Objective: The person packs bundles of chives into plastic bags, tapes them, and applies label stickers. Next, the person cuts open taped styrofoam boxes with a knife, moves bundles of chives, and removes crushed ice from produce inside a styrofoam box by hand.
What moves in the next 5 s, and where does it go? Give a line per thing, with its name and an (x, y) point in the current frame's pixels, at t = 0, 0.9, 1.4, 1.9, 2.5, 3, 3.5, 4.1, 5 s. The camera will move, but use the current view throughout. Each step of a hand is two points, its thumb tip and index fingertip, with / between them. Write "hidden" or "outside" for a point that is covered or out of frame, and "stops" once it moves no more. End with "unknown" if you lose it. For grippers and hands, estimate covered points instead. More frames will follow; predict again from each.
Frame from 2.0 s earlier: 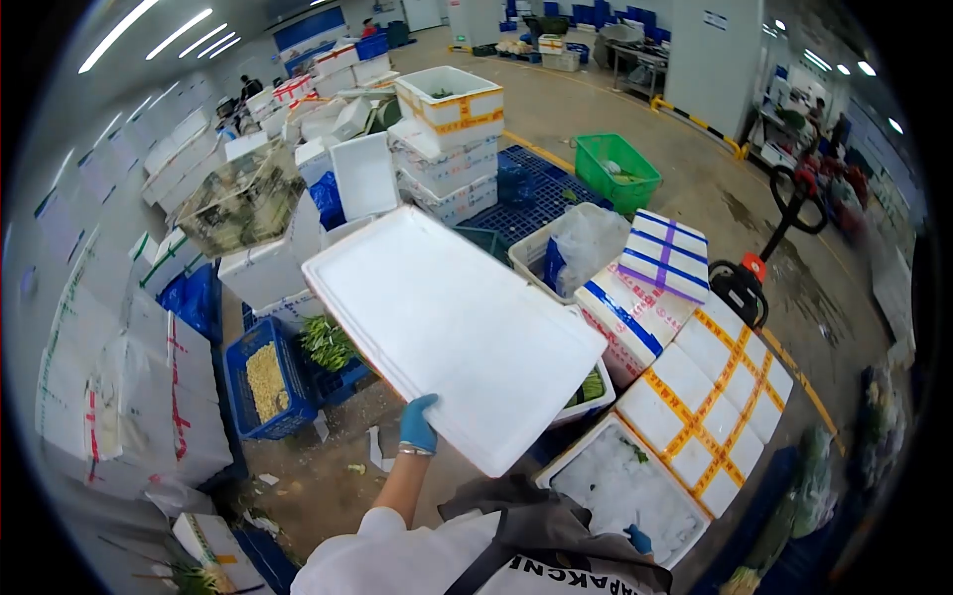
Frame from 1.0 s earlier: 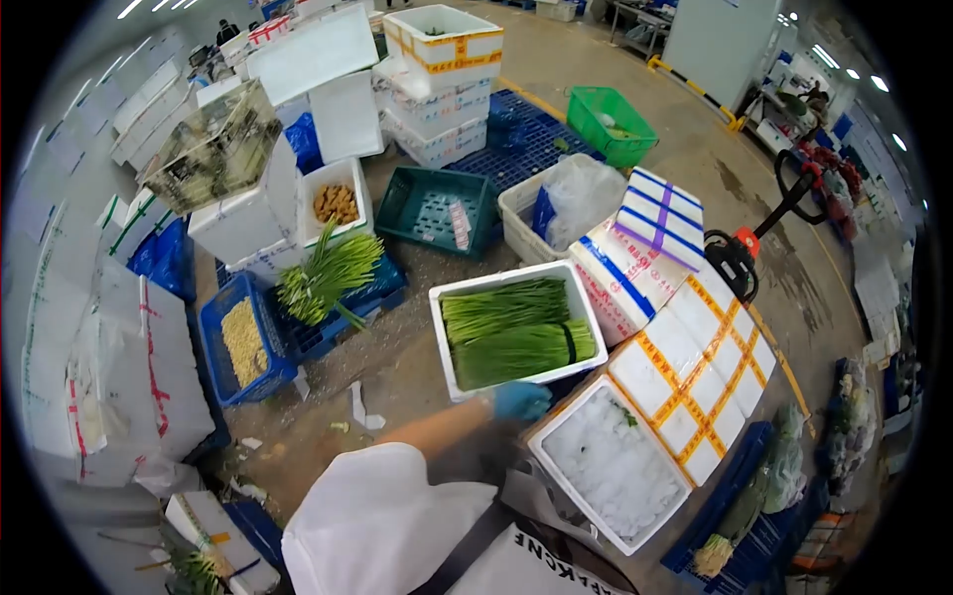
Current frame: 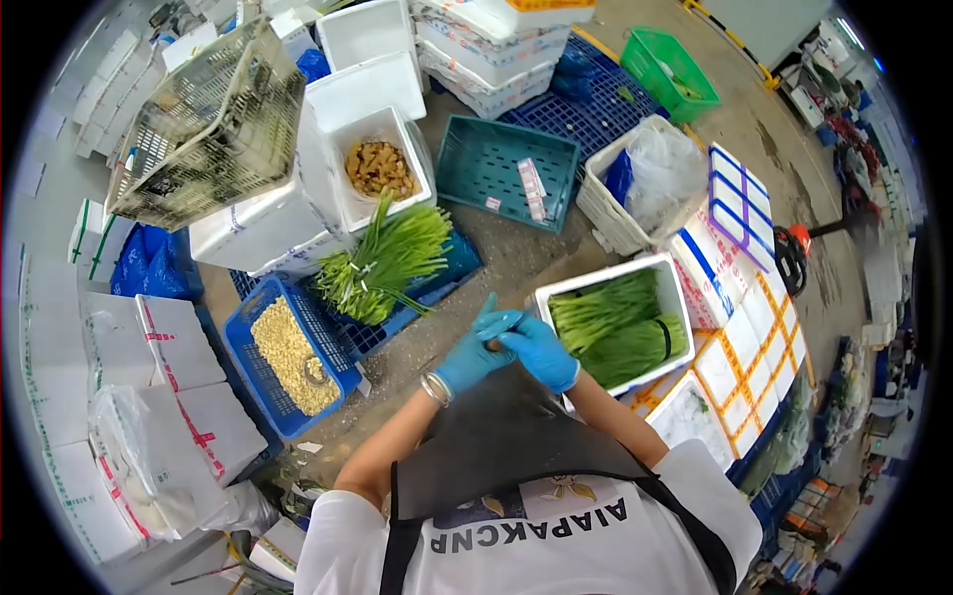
knife with curved blade: (493, 344) (239, 26) (237, 29) (236, 31) (235, 33) (233, 27) (232, 21) (459, 232) (625, 235)
large white foam box with green-lettered tape: (366, 33) (366, 33) (364, 27) (369, 45) (332, 22) outside outside (749, 427) (721, 449)
left hand: (510, 349)/(507, 314) (249, 25)/(238, 30) (247, 34)/(242, 41) (242, 40)/(236, 46) (248, 36)/(244, 40) unknown
right hand: (504, 338)/(492, 328) (424, 46)/(419, 45) (383, 6)/outside (391, 6)/outside outside unknown

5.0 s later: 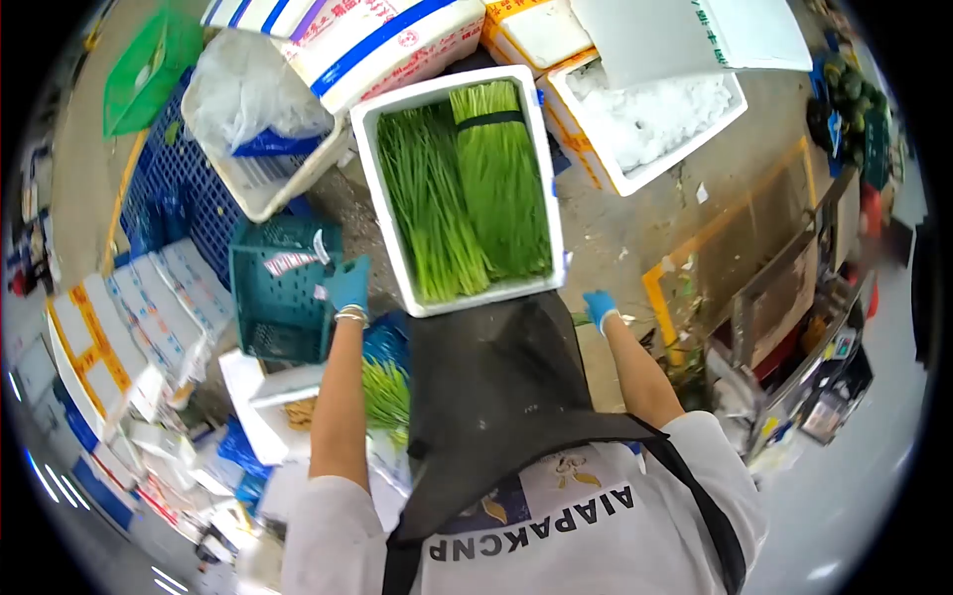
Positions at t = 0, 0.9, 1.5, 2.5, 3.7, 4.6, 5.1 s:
knife with curved blade: (323, 256) hidden hidden hidden (396, 105) (299, 149) (148, 133)
foam lid with blue and purple tape: (268, 13) (268, 13) (281, 7) (238, 376) stops
foam box of chive bundles: (462, 190) (458, 183) (461, 175) (458, 187) (460, 203) (464, 237) (348, 102)
left hand: (362, 258)/(357, 262) (272, 51)/(285, 49) (210, 43)/(226, 43) (199, 210)/(193, 186) (401, 123)/(395, 109) (310, 165)/(300, 156) (160, 139)/(153, 133)
right hand: (585, 301)/(585, 295) (549, 272)/(547, 269) (496, 248)/(498, 250) (531, 292)/(527, 292) (518, 286)/(518, 292) (585, 358)/(589, 353) (528, 131)/(551, 141)

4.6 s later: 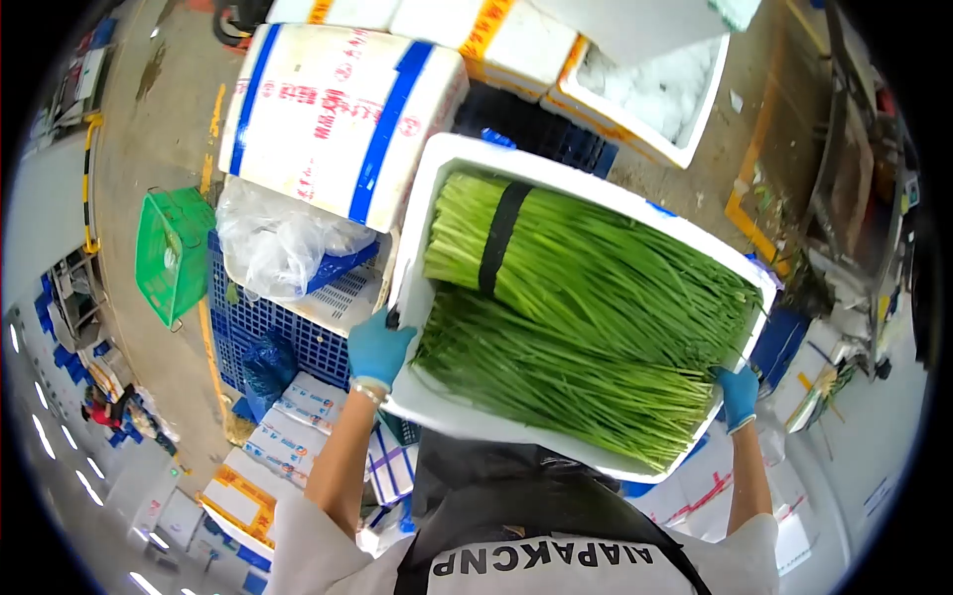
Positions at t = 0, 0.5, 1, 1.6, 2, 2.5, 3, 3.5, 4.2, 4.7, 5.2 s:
knife with curved blade: (393, 317) (251, 354) (114, 240) (388, 236) (674, 119) (736, 365) (700, 429) (586, 330) (711, 144) outside outside
large white foam box with green-lettered tape: (655, 21) (655, 21) (655, 21) (655, 21) outside (696, 94) (637, 286) (570, 203) (613, 214) stops
foam box of chive bundles: (578, 305) (417, 248) (251, 129) (269, 137) (269, 137) (269, 137) (269, 137) (269, 137) (269, 137) (269, 137) hidden
left hand: (414, 329)/(397, 321) (251, 372)/(238, 366) (101, 230)/(98, 222) (429, 160)/(415, 143) (749, 82)/(709, 47) (787, 345)/(757, 341) (721, 413)/(696, 424) (620, 318)/(596, 321) (749, 137)/(735, 115) (662, 132)/(660, 135) (651, 130)/(647, 135)
right hand: (719, 370)/(720, 361) (633, 265)/(651, 252) (346, 80)/(377, 89) outside outside (836, 219)/(819, 210) (765, 307)/(755, 305) (702, 237)/(693, 246) (753, 132)/(739, 129) outside (601, 93)/(588, 90)

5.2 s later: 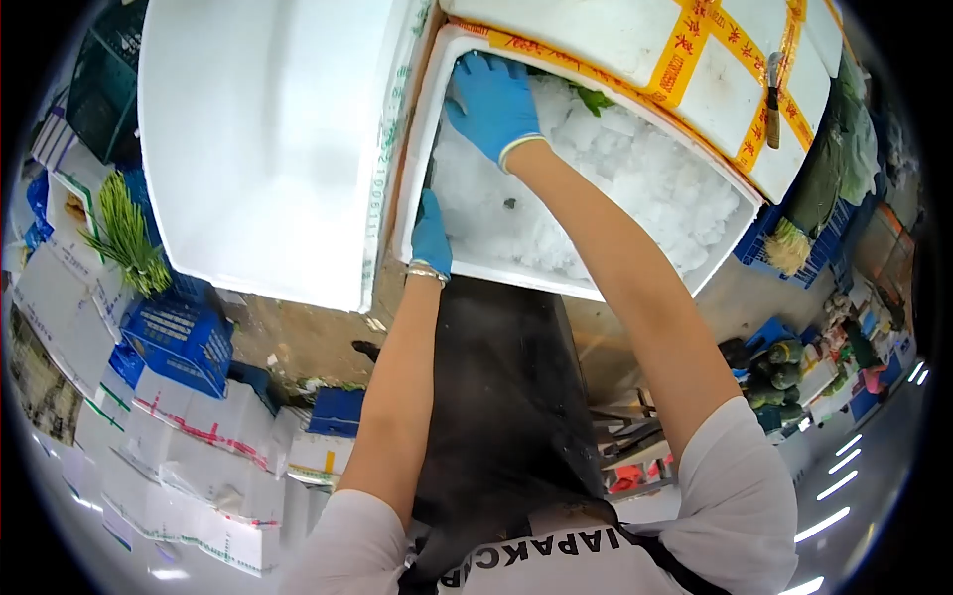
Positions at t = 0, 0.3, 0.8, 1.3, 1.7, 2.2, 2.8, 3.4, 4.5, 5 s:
large white foam box with green-lettered tape: (276, 141) (276, 141) (276, 141) (276, 141) (276, 141) (276, 141) (276, 141) (253, 122) (268, 118) (268, 118)
large chunk of ice: (488, 201) (488, 201) (487, 222) (480, 231) (481, 236) (503, 211) (317, 259) (321, 129) stops
left hand: (427, 190)/(427, 186) (441, 206)/(432, 199) (442, 191)/(427, 190) (424, 212)/(443, 222) (436, 200)/(436, 199) (475, 198)/(490, 190) (263, 319)/(290, 271) (347, 290)/(347, 272) (447, 237)/(441, 244) (477, 234)/(459, 218)
right hand: (456, 94)/(459, 73) (475, 131)/(473, 110) (431, 181)/(437, 171) (448, 211)/(447, 181) (451, 212)/(450, 190) (533, 246)/(548, 184) (296, 390)/(253, 324) (484, 130)/(483, 122) (480, 100)/(479, 103) (476, 61)/(474, 55)

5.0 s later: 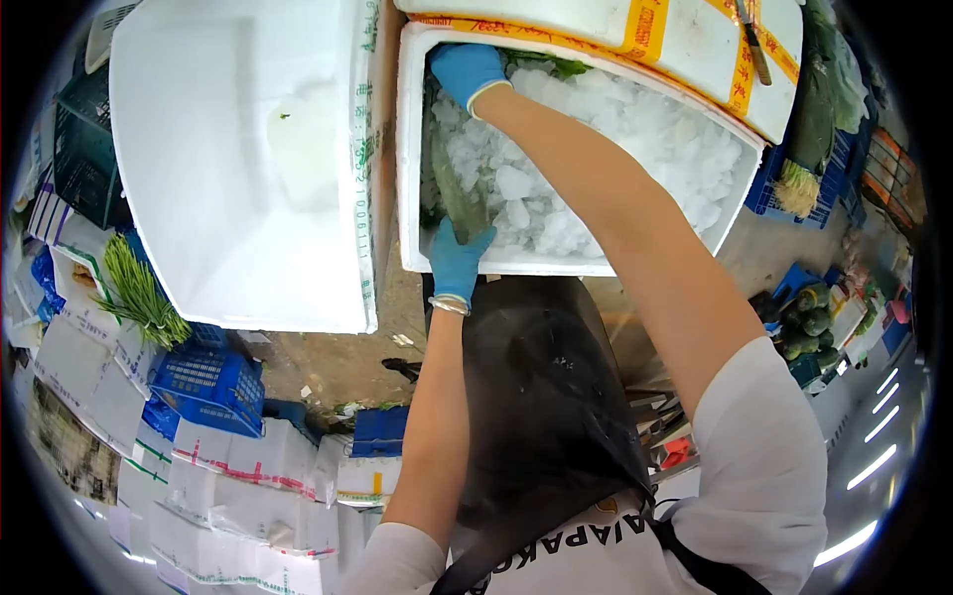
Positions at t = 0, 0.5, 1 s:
olive green cover sheet: (459, 186) (494, 165) (611, 138)
left hand: (483, 229)/(463, 216) (481, 271)/(464, 273) (600, 243)/(581, 175)
right hand: (447, 54)/(443, 49) (574, 54)/(569, 49) (628, 267)/(625, 257)

